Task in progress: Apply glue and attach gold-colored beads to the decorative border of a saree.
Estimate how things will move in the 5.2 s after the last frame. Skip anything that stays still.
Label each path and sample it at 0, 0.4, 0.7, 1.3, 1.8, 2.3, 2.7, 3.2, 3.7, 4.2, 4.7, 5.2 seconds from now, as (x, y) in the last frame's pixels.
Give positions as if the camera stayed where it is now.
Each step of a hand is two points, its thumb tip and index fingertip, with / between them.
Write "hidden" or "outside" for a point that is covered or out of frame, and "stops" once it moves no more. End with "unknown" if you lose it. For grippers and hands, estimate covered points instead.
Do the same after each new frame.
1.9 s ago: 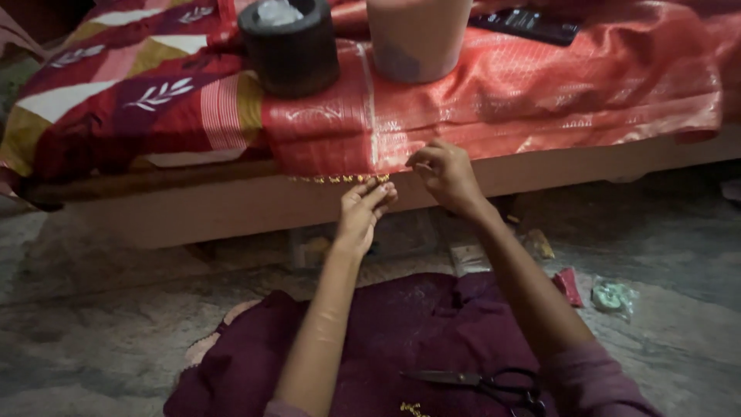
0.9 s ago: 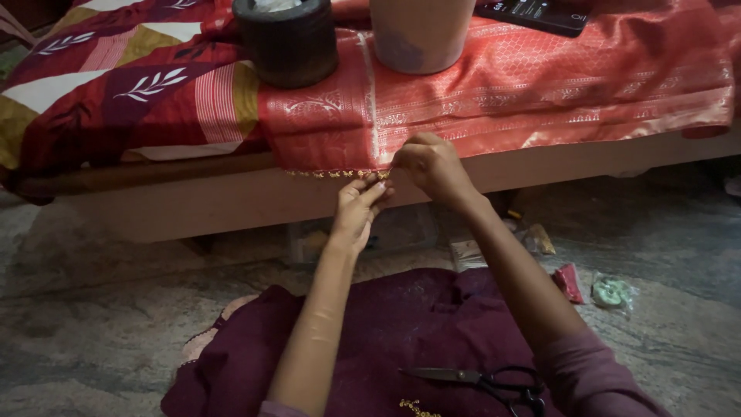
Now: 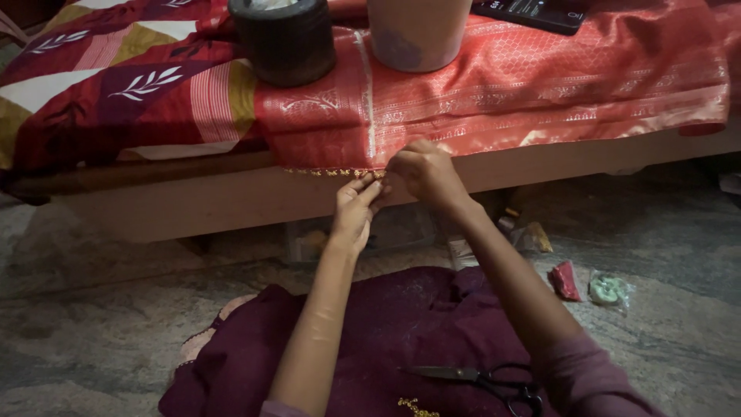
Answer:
thin red thread: (386, 175) (396, 180) (404, 184) (420, 191) (390, 216) (381, 189) (384, 180) (387, 162) (392, 165) (387, 165) (382, 180) (372, 186)
left hand: (378, 184)/(381, 177) (379, 182)/(385, 177) (374, 181)/(382, 176) (375, 191)/(375, 187) (379, 192)/(382, 191) (378, 190)/(378, 195) (368, 176)/(376, 186) (380, 151)/(384, 165) (383, 166)/(384, 159) (380, 165)/(382, 160) (374, 183)/(372, 184) (365, 184)/(367, 187)
right hand: (404, 167)/(392, 165) (388, 190)/(382, 176) (385, 188)/(378, 174) (469, 201)/(464, 195) (407, 250)/(407, 251) (385, 182)/(379, 186) (391, 186)/(395, 180) (392, 173)/(392, 172) (399, 162)/(398, 155) (391, 171)/(388, 164) (394, 179)/(393, 179) (397, 177)/(388, 179)

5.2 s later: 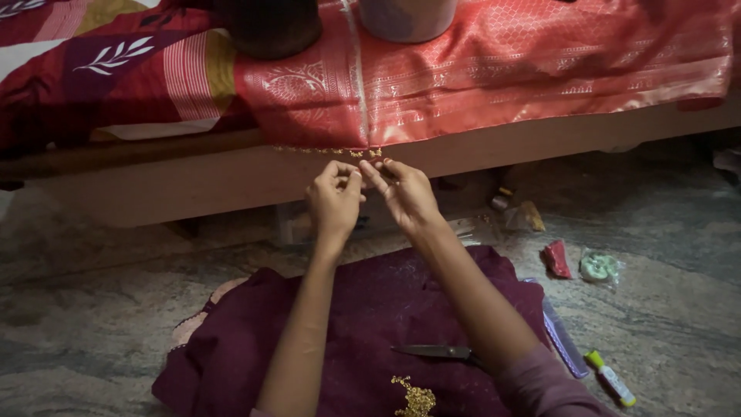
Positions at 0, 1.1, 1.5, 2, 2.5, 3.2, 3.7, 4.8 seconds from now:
thin red thread: (364, 170) (379, 167) (373, 152) (377, 151) (378, 148) (369, 171) (368, 172) (378, 155)
left hand: (356, 169)/(358, 172) (369, 168)/(369, 169) (355, 135)/(375, 156) (373, 156)/(373, 152) (368, 149)/(368, 144) (358, 175)/(357, 177) (359, 175)/(361, 176) (374, 162)/(376, 160)
right hand: (389, 160)/(380, 163) (386, 168)/(387, 166) (383, 172)/(377, 163) (384, 146)/(383, 148) (382, 156)/(383, 147) (388, 164)/(386, 166) (385, 156)/(378, 159) (394, 142)/(389, 144)

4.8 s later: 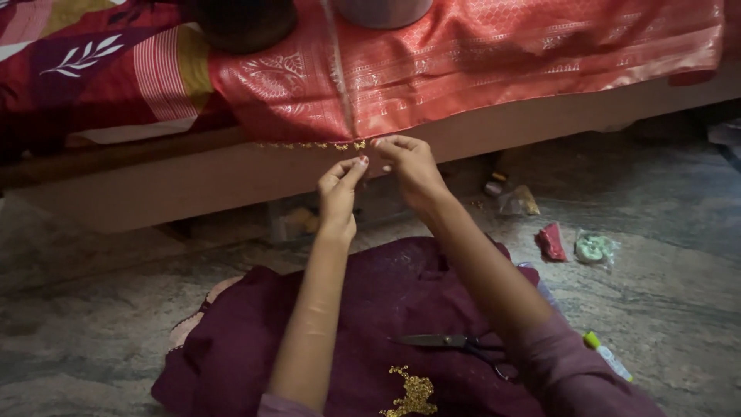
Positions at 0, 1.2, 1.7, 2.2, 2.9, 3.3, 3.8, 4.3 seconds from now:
black-handled scissors: (463, 342) (466, 340) (475, 287) (394, 194) (396, 194) (420, 194) (430, 196) (432, 181)
left hand: (362, 163)/(364, 160) (359, 165)/(362, 164) (359, 165)/(361, 164) (361, 167)/(364, 166) (362, 167)/(365, 167) (353, 152)/(338, 147) (339, 109)/(337, 111) (332, 131)/(332, 132)
right hand: (381, 142)/(376, 143) (501, 354)/(483, 343) (475, 319)/(476, 313) (403, 218)/(411, 240) (410, 223)/(420, 247) (432, 225)/(442, 244) (443, 230)/(445, 239) (438, 218)/(451, 230)

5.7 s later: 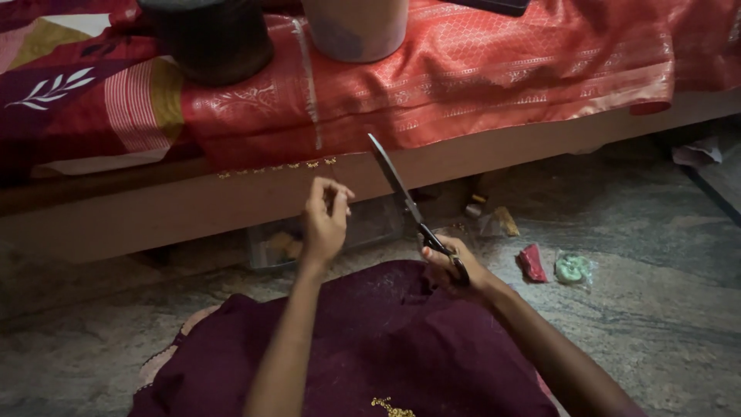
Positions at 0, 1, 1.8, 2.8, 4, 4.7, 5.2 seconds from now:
black-handled scissors: (416, 214) (391, 216) (416, 215) (410, 194) (476, 362) (423, 316) (423, 316)
thin red thread: (342, 185) (333, 181) (322, 176) (320, 180) hidden hidden (350, 247)
left hand: (341, 193)/(345, 194) (327, 194)/(317, 192) (320, 178)/(322, 177) (317, 182)/(321, 180) (327, 170)/(317, 175) (311, 170)/(306, 179) (322, 198)/(335, 192)
right hand: (426, 244)/(435, 256) (407, 253)/(416, 261) (432, 245)/(454, 240) (427, 229)/(446, 208) (484, 391)/(462, 365) (381, 149)/(377, 158) (356, 260)/(346, 250)

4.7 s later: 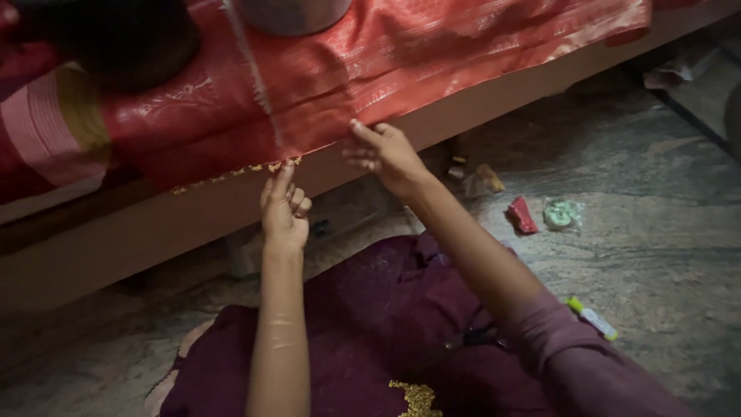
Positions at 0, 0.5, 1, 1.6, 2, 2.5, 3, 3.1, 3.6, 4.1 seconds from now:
thin red thread: hidden (345, 237) (354, 265) (357, 285) (420, 259) (414, 271) (397, 272) (395, 274) (401, 282) (387, 280)
left hand: (285, 164)/(282, 175) (304, 192)/(316, 182) (314, 226)/(325, 219) (283, 260)/(300, 255) (367, 331)/(368, 326) (359, 336)/(371, 324) (361, 326)/(373, 323) (359, 327)/(370, 327) (361, 322)/(367, 325) (364, 332)/(363, 329)
right hand: (356, 126)/(354, 137) (354, 249)/(341, 241) (361, 276)/(351, 267) (392, 276)/(388, 275) (426, 248)/(419, 242) (426, 259)/(414, 253) (402, 266)/(394, 266) (400, 272)/(392, 273) (404, 278)/(398, 280) (391, 276)/(384, 279)

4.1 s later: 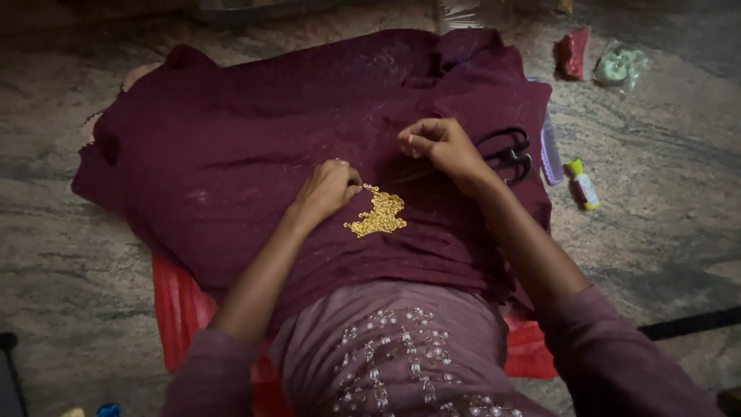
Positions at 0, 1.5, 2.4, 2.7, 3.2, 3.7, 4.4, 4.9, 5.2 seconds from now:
thin red thread: (403, 140) (390, 100) (391, 98) (391, 98) (391, 99) (384, 84) (368, 50) stops
pinch of small gold beads: (364, 185) (361, 185) (373, 189) hidden hidden hidden (352, 33) stops
left hand: (357, 188)/(356, 184) (357, 173)/(360, 179) (371, 189)/(374, 185) (361, 182)/(367, 190) (367, 189)/(371, 195) (365, 155)/(362, 164) outside stops
right hand: (409, 137)/(399, 138) (397, 96)/(392, 94) (397, 96)/(393, 92) (397, 96)/(391, 92) (396, 98)/(393, 92) (409, 97)/(395, 84) (377, 49)/(375, 35) (377, 56)/(377, 44) (377, 53)/(376, 44)

